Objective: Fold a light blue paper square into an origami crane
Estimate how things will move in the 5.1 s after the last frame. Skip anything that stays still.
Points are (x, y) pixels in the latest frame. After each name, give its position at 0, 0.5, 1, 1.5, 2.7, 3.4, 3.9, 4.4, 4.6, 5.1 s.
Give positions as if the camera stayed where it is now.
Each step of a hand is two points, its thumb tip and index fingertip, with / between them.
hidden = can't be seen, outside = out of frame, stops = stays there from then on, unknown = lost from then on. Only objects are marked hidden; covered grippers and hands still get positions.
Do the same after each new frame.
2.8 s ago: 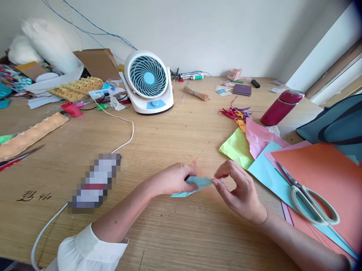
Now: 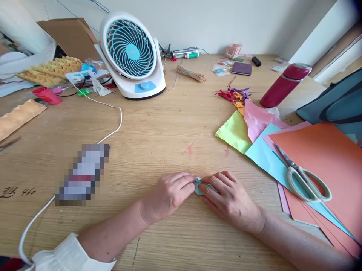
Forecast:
light blue folded origami paper: (199, 186) (198, 182) (196, 182) (198, 182) (194, 182) stops
left hand: (193, 190)/(196, 188) (194, 190)/(197, 189) (190, 188)/(192, 190) (191, 189)/(188, 194) (185, 185)/(185, 190) (181, 182)/(180, 186) (181, 180)/(180, 185) (180, 180)/(179, 185) (179, 180)/(179, 185) (175, 180)/(176, 184)
right hand: (203, 192)/(199, 190) (203, 195)/(198, 195) (204, 194)/(199, 195) (206, 196)/(199, 197) (202, 187)/(200, 190) (203, 184)/(203, 190) stops

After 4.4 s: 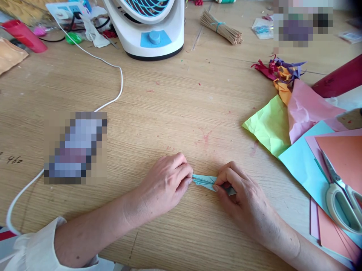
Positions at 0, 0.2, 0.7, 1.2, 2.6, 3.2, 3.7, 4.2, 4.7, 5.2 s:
light blue folded origami paper: (206, 181) (206, 182) (206, 182) (206, 181) (207, 180) (206, 180) (207, 182) (205, 182) (214, 184) (217, 182)
left hand: (190, 177)/(188, 182) (189, 176)/(187, 182) (184, 175)/(184, 180) (197, 182)/(196, 177) (198, 181)/(196, 177) (184, 173)/(198, 174) (179, 186)/(197, 181) (173, 189)/(193, 179) (193, 200)/(209, 185) (197, 202)/(217, 188)
right hand: (220, 185)/(219, 191) (220, 185)/(219, 191) (220, 185)/(219, 191) (220, 185)/(219, 191) (222, 196)/(206, 188) (222, 195)/(206, 187) (222, 194)/(206, 191) (223, 194)/(207, 190) (224, 191)/(216, 190) (226, 187)/(222, 194)

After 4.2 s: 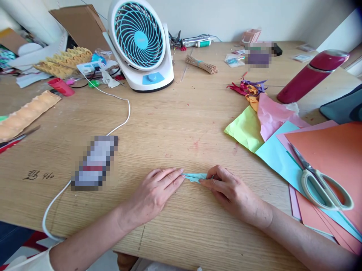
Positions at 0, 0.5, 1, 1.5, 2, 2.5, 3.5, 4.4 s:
light blue folded origami paper: (197, 178) (205, 178) (207, 176) (209, 178) (212, 179) (211, 180) (202, 178) (202, 177)
left hand: (172, 186)/(188, 177) (188, 192)/(201, 180) (192, 193)/(208, 182) (195, 195)/(207, 182) (196, 196)/(207, 183) (201, 211)/(208, 184) (186, 193)/(201, 183) (190, 197)/(201, 181)
right hand: (212, 185)/(199, 184) (213, 184)/(206, 183) (214, 180)/(211, 186) (219, 186)/(213, 186) (227, 188)/(218, 186) (221, 189)/(210, 176) (218, 195)/(204, 182) (211, 202)/(203, 185)

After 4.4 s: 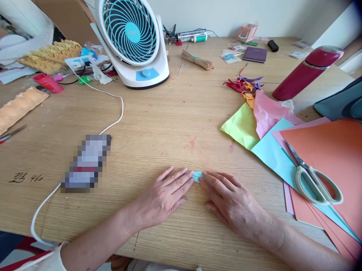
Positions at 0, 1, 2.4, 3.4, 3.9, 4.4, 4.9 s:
light blue folded origami paper: (197, 176) (195, 176) (196, 176) (208, 184) (209, 177) (206, 181) (213, 157)
left hand: (185, 197)/(197, 180) (177, 195)/(186, 179) (200, 201)/(191, 167) (203, 184)/(204, 178) (199, 182)/(199, 182) (199, 183)/(204, 181) (213, 168)/(209, 149)
right hand: (207, 201)/(199, 184) (208, 200)/(200, 181) (207, 201)/(200, 181) (220, 196)/(206, 187) (211, 180)/(214, 182) (210, 181)/(210, 186) (212, 167)/(213, 175)

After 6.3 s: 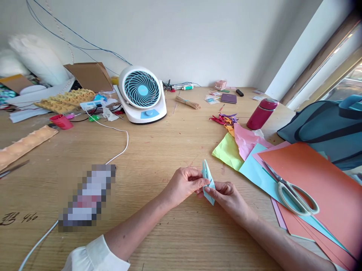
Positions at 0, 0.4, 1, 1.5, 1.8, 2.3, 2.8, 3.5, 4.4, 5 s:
light blue folded origami paper: (208, 183) (207, 186) (207, 189) (207, 190) (206, 193) (204, 195) (204, 193) (202, 187) (204, 186) (205, 183)
left hand: (214, 183)/(205, 191) (209, 182)/(198, 192) (209, 182)/(198, 189) (207, 177)/(194, 187) (205, 174)/(192, 186) (201, 171)/(199, 183) (200, 174)/(191, 185) (204, 181)/(194, 187) (207, 185)/(198, 189) (136, 100)/(132, 99)
right hand: (205, 189)/(199, 198) (205, 190)/(209, 205) (204, 192)/(203, 201) (202, 193)/(201, 202) (201, 194)/(202, 205) (200, 194)/(202, 207) (198, 192)/(213, 201) (200, 191)/(207, 200) (202, 189)/(205, 197) (203, 183)/(208, 193)

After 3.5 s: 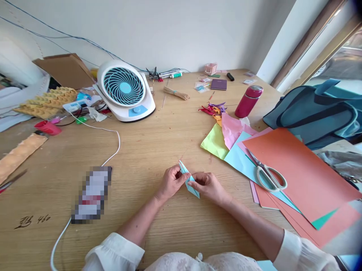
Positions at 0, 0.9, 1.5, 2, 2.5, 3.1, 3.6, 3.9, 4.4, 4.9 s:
light blue folded origami paper: (189, 179) (191, 178) (193, 174) (198, 166) (198, 165) (188, 170) (186, 175) (186, 170) stops
white and blue desk fan: (126, 91) (126, 91) (126, 91) (117, 96) (106, 102) stops
left hand: (191, 174)/(183, 180) (193, 177)/(186, 181) (120, 99)/(116, 98) unknown
right hand: (187, 183)/(194, 189) (189, 180)/(193, 187) (191, 175)/(195, 182) (197, 165)/(198, 174) (196, 165)/(198, 174) (189, 172)/(194, 182) (188, 178)/(193, 186) (183, 182)/(190, 187) (186, 180)/(190, 183) (187, 180)/(192, 185)

